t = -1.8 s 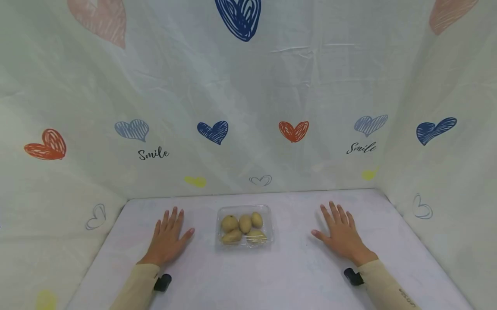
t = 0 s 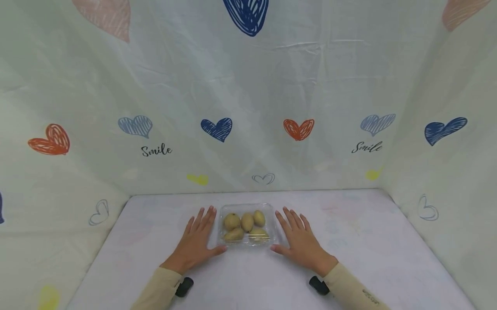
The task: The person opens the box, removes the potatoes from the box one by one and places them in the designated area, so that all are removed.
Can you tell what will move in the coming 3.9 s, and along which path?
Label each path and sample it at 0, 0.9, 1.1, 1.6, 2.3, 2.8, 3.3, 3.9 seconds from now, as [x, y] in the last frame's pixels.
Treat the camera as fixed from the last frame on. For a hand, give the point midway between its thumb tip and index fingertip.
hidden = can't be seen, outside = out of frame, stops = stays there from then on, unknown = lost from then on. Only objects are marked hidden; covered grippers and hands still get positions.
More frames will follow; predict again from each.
left hand: [217, 231] [225, 231] [227, 231] stops
right hand: [272, 232] [260, 232] stops

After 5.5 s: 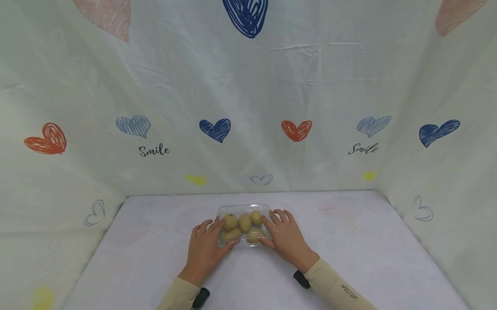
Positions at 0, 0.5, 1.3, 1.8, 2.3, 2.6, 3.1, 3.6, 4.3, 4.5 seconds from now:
clear plastic hinged box lid: [245, 223] [245, 223] [245, 222] [244, 222] [244, 218] [244, 216] [244, 210] [245, 204] [244, 194] [244, 192]
left hand: [226, 233] [225, 234] [220, 236] [220, 237] [217, 229] [215, 229] stops
right hand: [257, 231] [257, 231] [257, 230] [258, 230] [263, 226] [263, 221] [265, 212] [266, 204] [266, 199] [265, 200]

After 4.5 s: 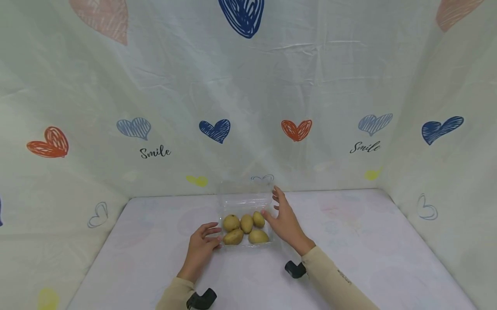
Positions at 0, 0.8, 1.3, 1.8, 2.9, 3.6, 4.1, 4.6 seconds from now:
right hand: [266, 200] [266, 204] [261, 213] [255, 224] [251, 239] stops

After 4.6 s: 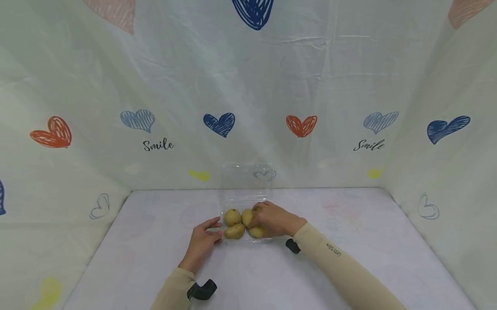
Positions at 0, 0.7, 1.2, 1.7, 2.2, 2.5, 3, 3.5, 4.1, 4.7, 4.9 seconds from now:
yellow oval potato: [258, 232] [259, 225] [266, 220] [281, 216] [292, 213] [295, 213] stops
right hand: [252, 236] [255, 228] [261, 223] [276, 218] [288, 215] [292, 215] stops

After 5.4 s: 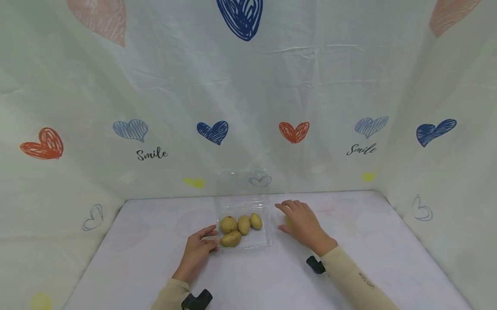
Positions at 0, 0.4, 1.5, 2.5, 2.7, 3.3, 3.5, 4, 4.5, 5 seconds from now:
small yellow oval potato: [256, 221] [256, 221] [256, 223] [256, 226] [256, 227] [255, 228] [256, 230] [256, 234] [256, 237] [256, 232]
right hand: [276, 219] [263, 223] [252, 227] [254, 226] [254, 228] [252, 230] [253, 231] [252, 240] [252, 241] [253, 237]

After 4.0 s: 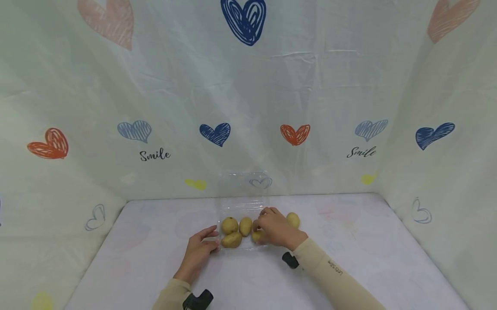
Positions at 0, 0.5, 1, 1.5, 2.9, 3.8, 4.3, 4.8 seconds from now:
small yellow oval potato: [257, 235] [257, 238] [256, 233] [267, 224] [312, 222] [309, 224] stops
right hand: [253, 241] [253, 242] [254, 237] [265, 229] [310, 226] [308, 227] stops

